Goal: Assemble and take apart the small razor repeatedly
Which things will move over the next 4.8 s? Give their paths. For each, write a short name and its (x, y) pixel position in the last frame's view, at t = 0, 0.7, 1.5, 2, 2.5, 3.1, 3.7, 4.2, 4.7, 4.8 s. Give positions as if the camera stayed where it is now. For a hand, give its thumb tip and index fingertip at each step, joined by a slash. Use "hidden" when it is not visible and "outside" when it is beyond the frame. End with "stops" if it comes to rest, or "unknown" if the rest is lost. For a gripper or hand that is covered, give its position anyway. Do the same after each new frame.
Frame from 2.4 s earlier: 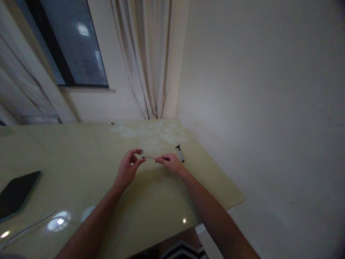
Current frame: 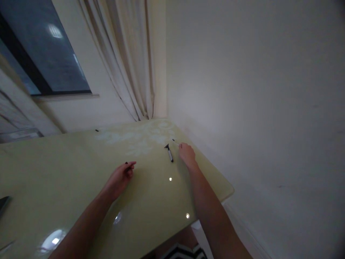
black and silver razor handle: (170, 155) (170, 155) (170, 155) (170, 155) (165, 155) (117, 164) stops
green razor blade cartridge: (128, 165) (160, 157) (162, 155) (160, 155) (110, 171) (108, 168) (106, 168) (103, 168) stops
green razor blade cartridge: (167, 146) (167, 146) (167, 146) (167, 146) (160, 148) (115, 157) stops
white toothbrush with dark bristles: (179, 145) (178, 148) (177, 149) (176, 150) (176, 150) (176, 150) (171, 151) (126, 160) stops
left hand: (132, 163)/(136, 163) (157, 156)/(162, 152) (163, 157)/(162, 155) (162, 157)/(160, 155) (112, 170)/(112, 168) (110, 169)/(111, 165) (109, 167)/(110, 163) (119, 169)/(115, 175) (122, 171)/(116, 178) (121, 171)/(116, 179)
right hand: (181, 145)/(180, 148) (180, 151)/(180, 150) (180, 153)/(180, 152) (173, 148)/(175, 147) (167, 155)/(164, 153) (117, 165)/(119, 160) (174, 152)/(170, 150) (132, 164)/(130, 160) (128, 165)/(128, 161) (128, 163)/(129, 160)

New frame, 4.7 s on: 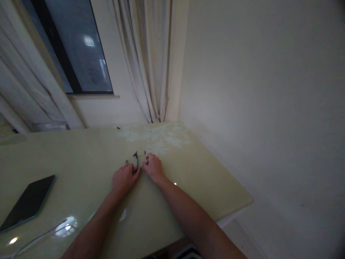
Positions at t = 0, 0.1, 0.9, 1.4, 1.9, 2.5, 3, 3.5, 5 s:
black and silver razor handle: (137, 163) (137, 163) (136, 159) (153, 158) (152, 169) (168, 153) (188, 146) (178, 149) (161, 161)
green razor blade cartridge: (127, 163) (127, 163) (127, 163) (127, 163) (127, 163) (127, 163) (127, 163) (127, 163) (150, 159)
green razor blade cartridge: (135, 154) (135, 154) (136, 147) (146, 154) (144, 165) (148, 163) (175, 155) hidden (178, 155)
left hand: (140, 168)/(134, 174) (140, 168)/(134, 174) (138, 164)/(134, 171) (146, 165)/(144, 157) (145, 168)/(146, 159) (150, 168)/(149, 159) (175, 160)/(174, 152) (123, 167)/(118, 158) (151, 163)/(152, 155)
right hand: (145, 163)/(145, 159) (145, 161)/(146, 159) (151, 156)/(148, 163) (151, 159)/(148, 165) (147, 164)/(151, 174) (168, 143)/(164, 155) (192, 137)/(186, 147) (180, 139)/(175, 151) (158, 155)/(154, 164)

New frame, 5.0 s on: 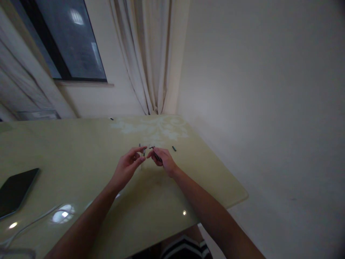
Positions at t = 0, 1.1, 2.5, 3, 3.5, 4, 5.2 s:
black and silver razor handle: (156, 155) (149, 155) (152, 154) (171, 140) (182, 146) hidden (183, 150)
green razor blade cartridge: (144, 153) (142, 152) (142, 153) (165, 135) (176, 142) hidden (177, 142)
green razor blade cartridge: (174, 149) (174, 149) (174, 149) (174, 149) (174, 149) hidden (150, 156)
white toothbrush with dark bristles: (140, 153) (140, 153) (140, 153) (140, 153) (142, 156) (175, 143) (156, 148)
left hand: (145, 157)/(146, 148) (144, 157)/(144, 147) (143, 157)/(143, 150) (140, 155)/(136, 158) (141, 163)/(137, 169) (168, 147)/(167, 152) (153, 159)/(148, 153)
right hand: (153, 149)/(148, 158) (148, 155)/(143, 161) (147, 156)/(145, 158) (167, 140)/(166, 142) (178, 144)/(179, 147) (173, 135)/(171, 143) (151, 155)/(152, 157)

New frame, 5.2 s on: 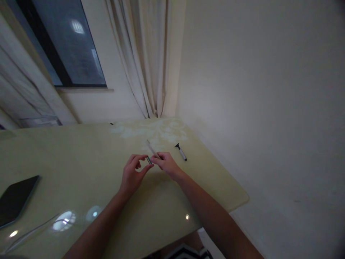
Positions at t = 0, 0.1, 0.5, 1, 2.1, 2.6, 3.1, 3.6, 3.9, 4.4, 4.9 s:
green razor blade cartridge: (149, 160) (150, 161) (153, 165) (146, 157) (139, 154) (138, 154) (140, 156) stops
left hand: (152, 164)/(148, 157) (153, 164)/(148, 157) (154, 168)/(151, 165) (147, 161)/(147, 153) (140, 156)/(139, 149) stops
right hand: (150, 159)/(151, 161) (151, 160)/(152, 162) (152, 160)/(154, 164) (156, 151)/(154, 156) (154, 157)/(149, 151) (155, 156)/(152, 151) (153, 158)/(150, 152) (154, 157)/(151, 151) (155, 157)/(152, 152) stops

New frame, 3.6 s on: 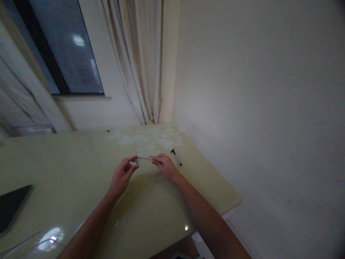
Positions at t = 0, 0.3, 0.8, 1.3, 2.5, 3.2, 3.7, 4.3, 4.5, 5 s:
white toothbrush with dark bristles: (150, 160) (151, 159) (149, 164) (150, 163) (148, 165) (149, 164) (149, 163) (148, 164) (149, 161) (147, 166)
right hand: (150, 162)/(147, 157) (151, 162)/(148, 157) (150, 164)/(147, 160) (150, 164)/(147, 160) (148, 166)/(147, 162) (149, 166)/(148, 163) (150, 165)/(150, 162) (148, 165)/(148, 163) (150, 164)/(149, 162) (147, 167)/(146, 164)

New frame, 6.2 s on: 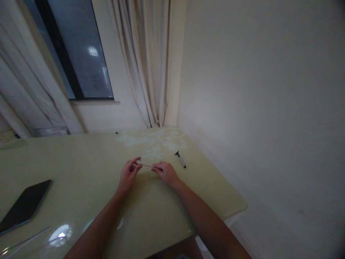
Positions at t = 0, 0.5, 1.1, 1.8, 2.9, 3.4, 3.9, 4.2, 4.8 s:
green razor blade cartridge: (140, 161) (141, 162) (141, 162) (141, 163) (142, 162) (150, 164) (171, 160) (170, 160) (128, 166)
white toothbrush with dark bristles: (151, 167) (155, 162) (153, 164) (153, 165) (154, 166) (180, 149) (187, 153) (187, 155) (184, 151)
left hand: (141, 164)/(140, 158) (142, 165)/(141, 159) (142, 165)/(142, 158) (143, 165)/(142, 158) (143, 164)/(142, 158) (152, 168)/(151, 162) (171, 161)/(170, 158) (172, 163)/(170, 157) (130, 165)/(128, 164)
right hand: (152, 167)/(151, 166) (154, 166)/(153, 164) (154, 166)/(153, 164) (154, 167)/(153, 165) (154, 167)/(153, 165) (181, 150)/(179, 153) (186, 154)/(185, 156) (188, 157)/(186, 157) (179, 155)/(179, 157)

